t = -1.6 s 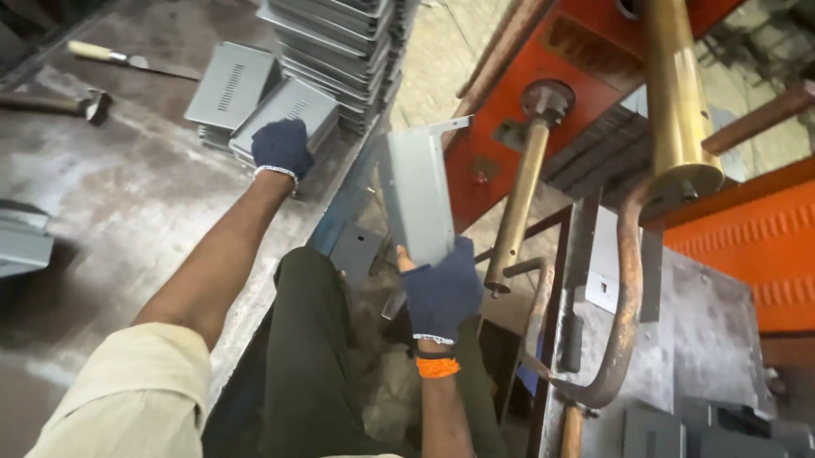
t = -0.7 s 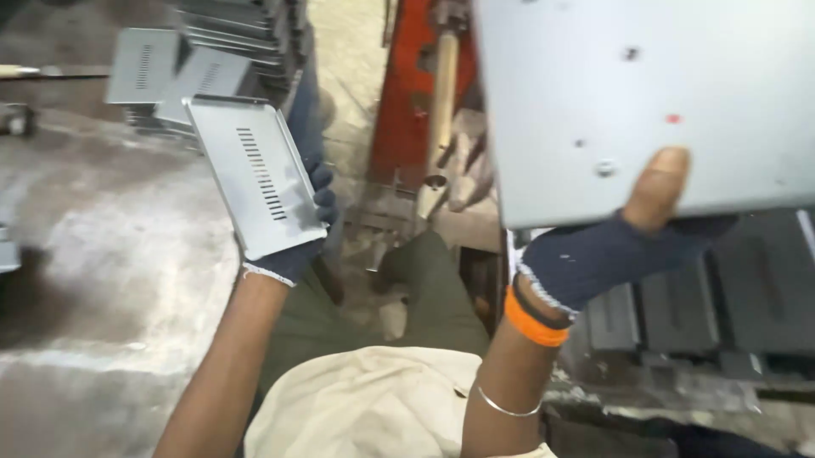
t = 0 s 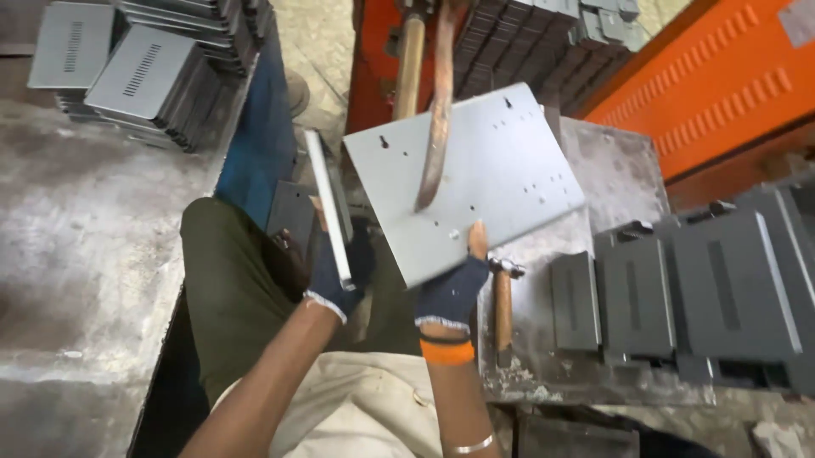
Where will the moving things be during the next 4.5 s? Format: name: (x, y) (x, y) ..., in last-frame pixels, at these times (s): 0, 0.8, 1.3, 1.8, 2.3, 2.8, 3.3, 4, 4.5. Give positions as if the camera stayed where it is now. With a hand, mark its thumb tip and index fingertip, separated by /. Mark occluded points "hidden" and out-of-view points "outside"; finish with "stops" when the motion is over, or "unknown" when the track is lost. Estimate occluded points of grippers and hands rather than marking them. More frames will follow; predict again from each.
grey bent sheet-metal chassis: (465, 178) (474, 190) (480, 168) (480, 151) (484, 166) (463, 171) (481, 175) (495, 161) (493, 160)
grey vented end panel: (331, 210) (375, 207) (388, 185) (388, 165) (391, 183) (406, 254) (443, 258) (451, 254) (450, 256)
left hand: (313, 219)/(351, 211) (365, 193)/(389, 205) (428, 273)/(385, 183) (419, 248)/(372, 163) (426, 259)/(373, 175) (349, 198)/(359, 186) (393, 197)/(413, 173) (401, 203)/(416, 187) (409, 202)/(421, 189)
right hand: (484, 213)/(467, 208) (469, 242)/(461, 227) (481, 220)/(479, 211) (475, 201)/(475, 197) (481, 210)/(478, 204) (508, 222)/(503, 217) (530, 207)/(522, 202) (530, 206)/(526, 201) (528, 214)/(524, 199)

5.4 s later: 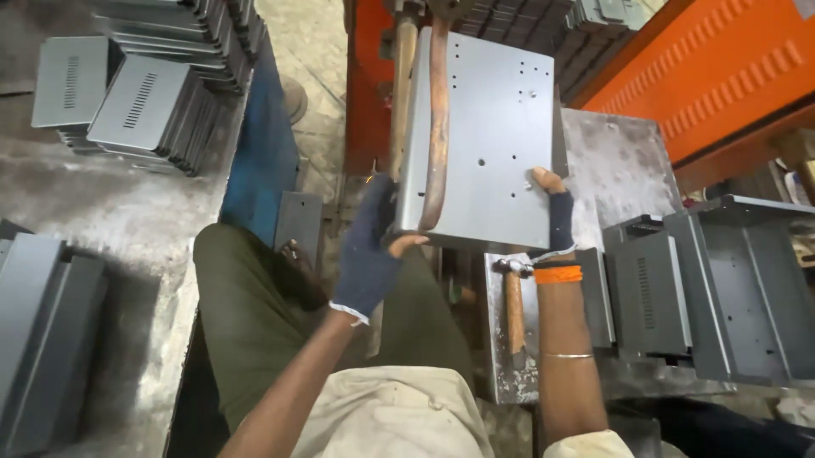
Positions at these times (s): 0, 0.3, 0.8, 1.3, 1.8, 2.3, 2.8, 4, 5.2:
grey bent sheet-metal chassis: (481, 140) (456, 138) (414, 135) (411, 129) (408, 237) (448, 224) (495, 213) (501, 223) (488, 220)
grey vented end panel: (474, 244) (445, 243) (397, 240) (384, 232) (360, 230) (384, 216) (401, 222) (403, 235) (385, 232)
left hand: (425, 236)/(390, 179) (396, 234)/(372, 182) (349, 233)/(331, 187) (334, 218)/(320, 183) (392, 197)/(350, 171) (415, 217)/(393, 162) (430, 242)/(409, 181) (418, 250)/(410, 182) (356, 182)/(393, 174)
right hand: (533, 177)/(522, 167) (519, 178)/(504, 171) (470, 183)/(468, 170) (467, 187)/(453, 170) (470, 216)/(484, 195) (450, 167)/(460, 180) (474, 163)/(485, 190) (473, 186)/(485, 212) (458, 186)/(476, 208)

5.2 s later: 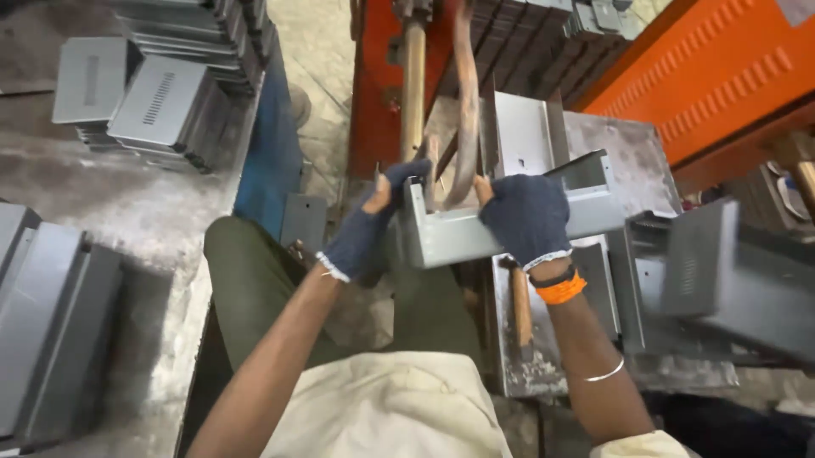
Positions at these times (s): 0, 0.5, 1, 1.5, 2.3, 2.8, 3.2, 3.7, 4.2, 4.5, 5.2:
grey bent sheet-metal chassis: (512, 216) (451, 285) (396, 270) (369, 173) (365, 169) (366, 170) (371, 163) (386, 159) (381, 173) (366, 223) (521, 350)
grey vented end panel: (411, 223) (450, 269) (465, 291) (452, 236) (452, 231) (451, 235) (450, 228) (463, 218) (462, 227) (451, 271) (588, 391)
left hand: (391, 171)/(423, 168) (355, 255)/(355, 265) (399, 229)/(376, 271) (411, 167)/(393, 177) (407, 157)/(394, 156) (409, 164)/(396, 167) (408, 159)/(399, 148) (426, 157)/(413, 151) (423, 172)/(403, 171) (420, 199)/(391, 218) (560, 345)/(528, 359)
right hand: (484, 182)/(498, 206) (517, 265)/(505, 274) (578, 261)/(532, 229) (439, 251)/(469, 185) (450, 232)/(470, 187) (449, 238)/(466, 192) (474, 218)/(475, 183) (515, 198)/(474, 184) (496, 220)/(474, 202) (462, 283)/(484, 224) (624, 309)/(610, 333)

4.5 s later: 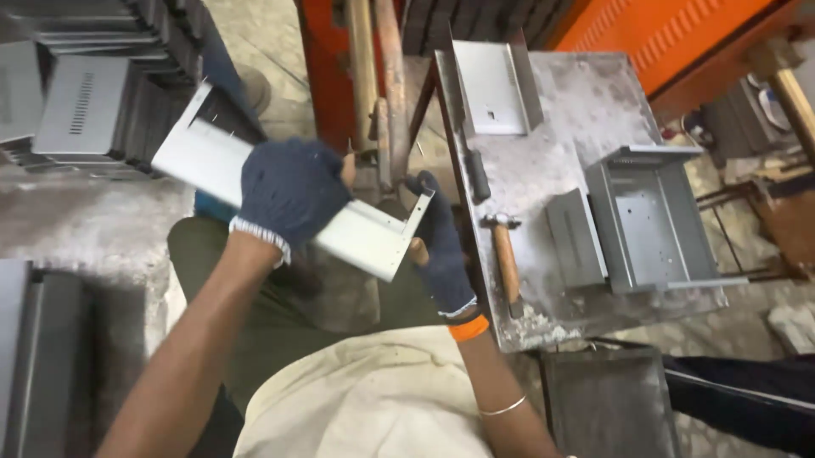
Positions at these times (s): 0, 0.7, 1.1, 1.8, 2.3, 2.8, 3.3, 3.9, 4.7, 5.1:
grey bent sheet-metal chassis: (287, 197) (469, 296) (700, 199) (683, 222) stops
grey vented end panel: (413, 232) (563, 324) (583, 289) (617, 230) stops
flat metal file with dark handle: (470, 146) (470, 146) (470, 146) (470, 146) (472, 136) (402, 201) (394, 205) (388, 204) (387, 185) (388, 225)
left hand: (349, 161)/(325, 187) (513, 284)/(487, 304) (571, 315)/(592, 275) (514, 298)/(525, 263) (364, 208)/(366, 200) (368, 113)/(356, 84) (367, 93)/(372, 80) (364, 74)/(372, 59) (363, 61)/(379, 60) (378, 98)/(385, 96)
right hand: (413, 241)/(430, 175) (579, 234)/(570, 261) (747, 226)/(721, 254) (519, 176)/(536, 154) (471, 177)/(467, 170) (422, 315)/(407, 256) (394, 273)/(386, 264) (389, 262)/(374, 249) (389, 234)/(382, 245) (386, 278)/(374, 276)

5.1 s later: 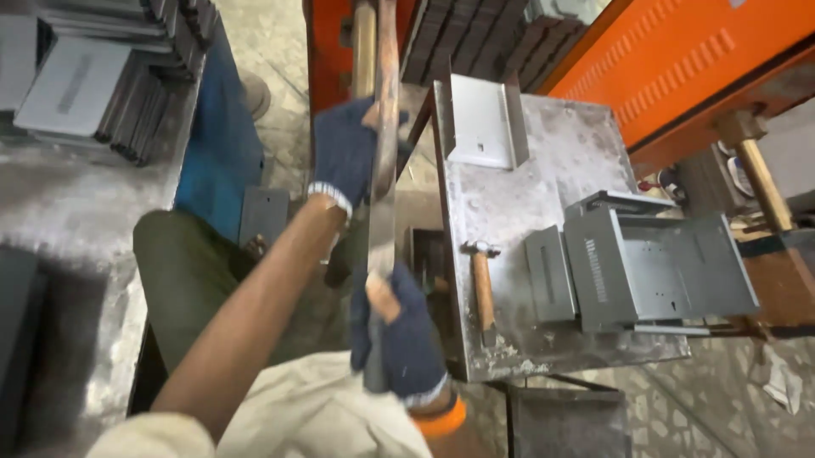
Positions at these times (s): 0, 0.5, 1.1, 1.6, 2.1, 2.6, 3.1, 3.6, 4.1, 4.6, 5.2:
flat metal file with dark handle: (381, 229) (458, 207) (393, 227) (379, 251) (380, 206) (451, 184) (470, 171) (442, 159) stops
left hand: (385, 107)/(391, 106) (333, 124)/(342, 138) (394, 110)/(404, 105) (368, 130)/(384, 124) (378, 85)/(391, 84) (346, 64)/(351, 60) (329, 153)/(335, 178) (207, 159)/(218, 167) outside outside outside
right hand: (374, 280)/(362, 277) (434, 270)/(448, 238) (384, 306)/(373, 274) (376, 317)/(370, 306) (375, 269)/(368, 274) (427, 242)/(439, 230) (454, 210)/(472, 190) (423, 204)/(431, 189) (207, 285)/(194, 276) (169, 298)/(152, 291) (89, 204)/(68, 150)

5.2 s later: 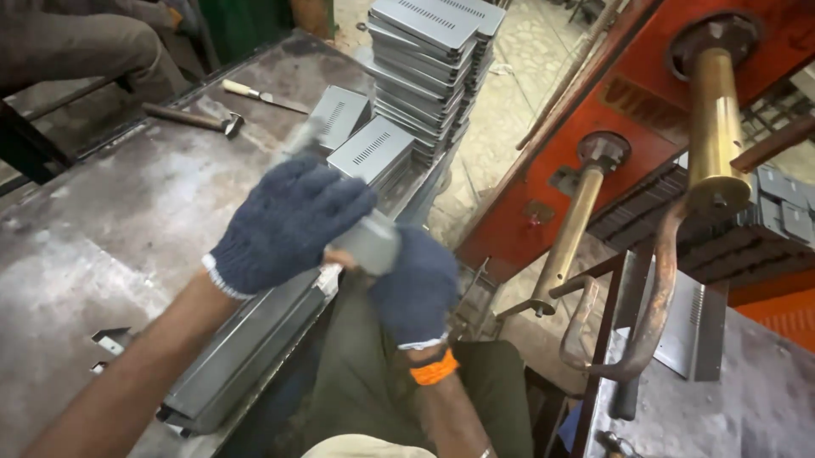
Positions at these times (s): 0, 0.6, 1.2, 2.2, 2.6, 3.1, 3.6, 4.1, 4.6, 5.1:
grey bent sheet-metal chassis: (337, 210) (465, 247) (586, 201) (686, 412) (647, 413) (632, 397) (643, 387) (664, 358) (662, 342) (659, 348)
grey vented end panel: (371, 149) (354, 145) (318, 152) (460, 331) (493, 359) (503, 354) (512, 353) (542, 325) (542, 309) (540, 311)
left hand: (360, 244)/(358, 191) (359, 172)/(352, 150) (313, 176)/(310, 158) (523, 363)/(513, 341) (485, 360)/(492, 390) (505, 355)/(512, 366) (535, 397)/(522, 351) (575, 432)/(547, 318) (560, 412)/(539, 301) (564, 415)/(541, 306)
right hand: (370, 273)/(391, 238) (450, 298)/(493, 298) (501, 283)/(554, 280) outside/(673, 439) outside/(583, 441) outside/(589, 432) (604, 457)/(598, 429) (628, 402)/(628, 388) (620, 386)/(619, 379) (624, 390)/(618, 383)

